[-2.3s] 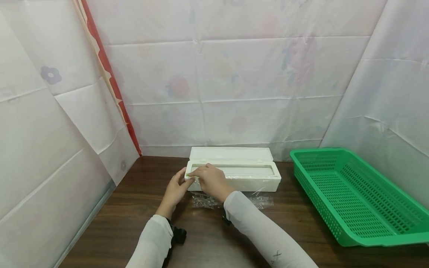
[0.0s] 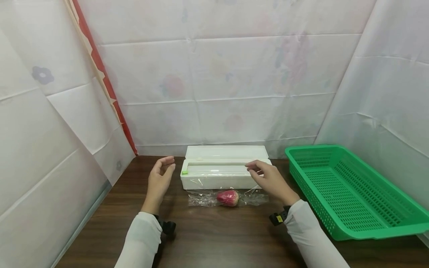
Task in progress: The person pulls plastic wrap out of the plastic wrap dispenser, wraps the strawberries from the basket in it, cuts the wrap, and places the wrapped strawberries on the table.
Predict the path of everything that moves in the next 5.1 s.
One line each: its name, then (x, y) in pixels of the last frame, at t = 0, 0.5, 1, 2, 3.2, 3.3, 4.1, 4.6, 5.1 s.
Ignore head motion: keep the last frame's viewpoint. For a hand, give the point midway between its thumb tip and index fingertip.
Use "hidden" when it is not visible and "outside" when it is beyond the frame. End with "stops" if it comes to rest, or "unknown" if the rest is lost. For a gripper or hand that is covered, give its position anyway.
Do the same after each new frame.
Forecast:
red strawberry: (228, 198) (228, 198) (228, 198) (228, 199) (228, 209) (228, 209) (227, 209) (227, 210) (228, 213)
clear plastic wrap sheet: (228, 194) (228, 194) (228, 194) (229, 195) (230, 202) (229, 202) (228, 203) (227, 204) (228, 207)
left hand: (168, 161) (196, 176) (212, 193) (214, 200) (214, 209) stops
right hand: (241, 170) (240, 185) (234, 196) (233, 199) (230, 212) (230, 212) (224, 209) (224, 209) (225, 214)

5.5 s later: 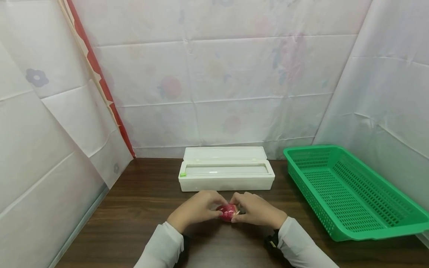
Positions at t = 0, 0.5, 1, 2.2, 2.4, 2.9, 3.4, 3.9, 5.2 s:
right hand: (226, 215) (225, 214) (225, 213) (226, 208) (227, 206) (226, 206) (225, 208) (225, 206) (225, 202)

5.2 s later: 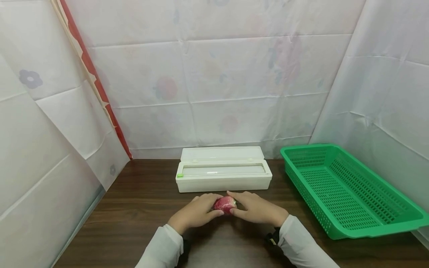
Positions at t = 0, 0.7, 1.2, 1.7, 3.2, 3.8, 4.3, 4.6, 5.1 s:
red strawberry: (226, 205) (226, 192) (228, 188) (227, 183) (229, 184) (231, 185) (232, 185) (230, 183) (226, 181)
clear plastic wrap sheet: (226, 205) (226, 192) (228, 189) (229, 185) (230, 185) (231, 186) (232, 186) (230, 185) (227, 182)
left hand: (219, 206) (219, 194) (221, 191) (220, 185) (222, 185) (224, 187) (225, 187) (222, 186) (218, 184)
right hand: (223, 202) (228, 190) (233, 188) (235, 183) (232, 190) (224, 188) (220, 190) (223, 189) (233, 180)

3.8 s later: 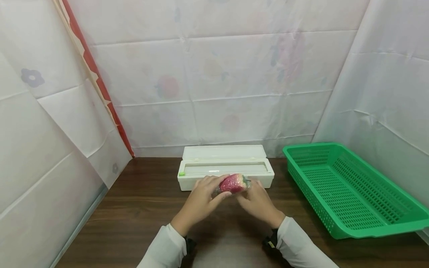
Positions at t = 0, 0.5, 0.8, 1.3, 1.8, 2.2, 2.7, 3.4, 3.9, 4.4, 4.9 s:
right hand: (225, 187) (222, 189) (225, 188) (235, 179) (232, 180) (235, 179) (230, 182) (221, 188) (227, 180) stops

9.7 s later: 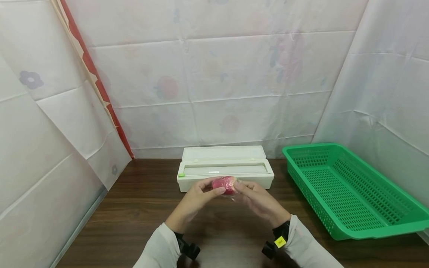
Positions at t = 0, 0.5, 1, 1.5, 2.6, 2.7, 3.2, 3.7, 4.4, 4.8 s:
right hand: (225, 186) (228, 185) (227, 180) (230, 184) (230, 182) (230, 182) (233, 182) (230, 183) (229, 187) (227, 189)

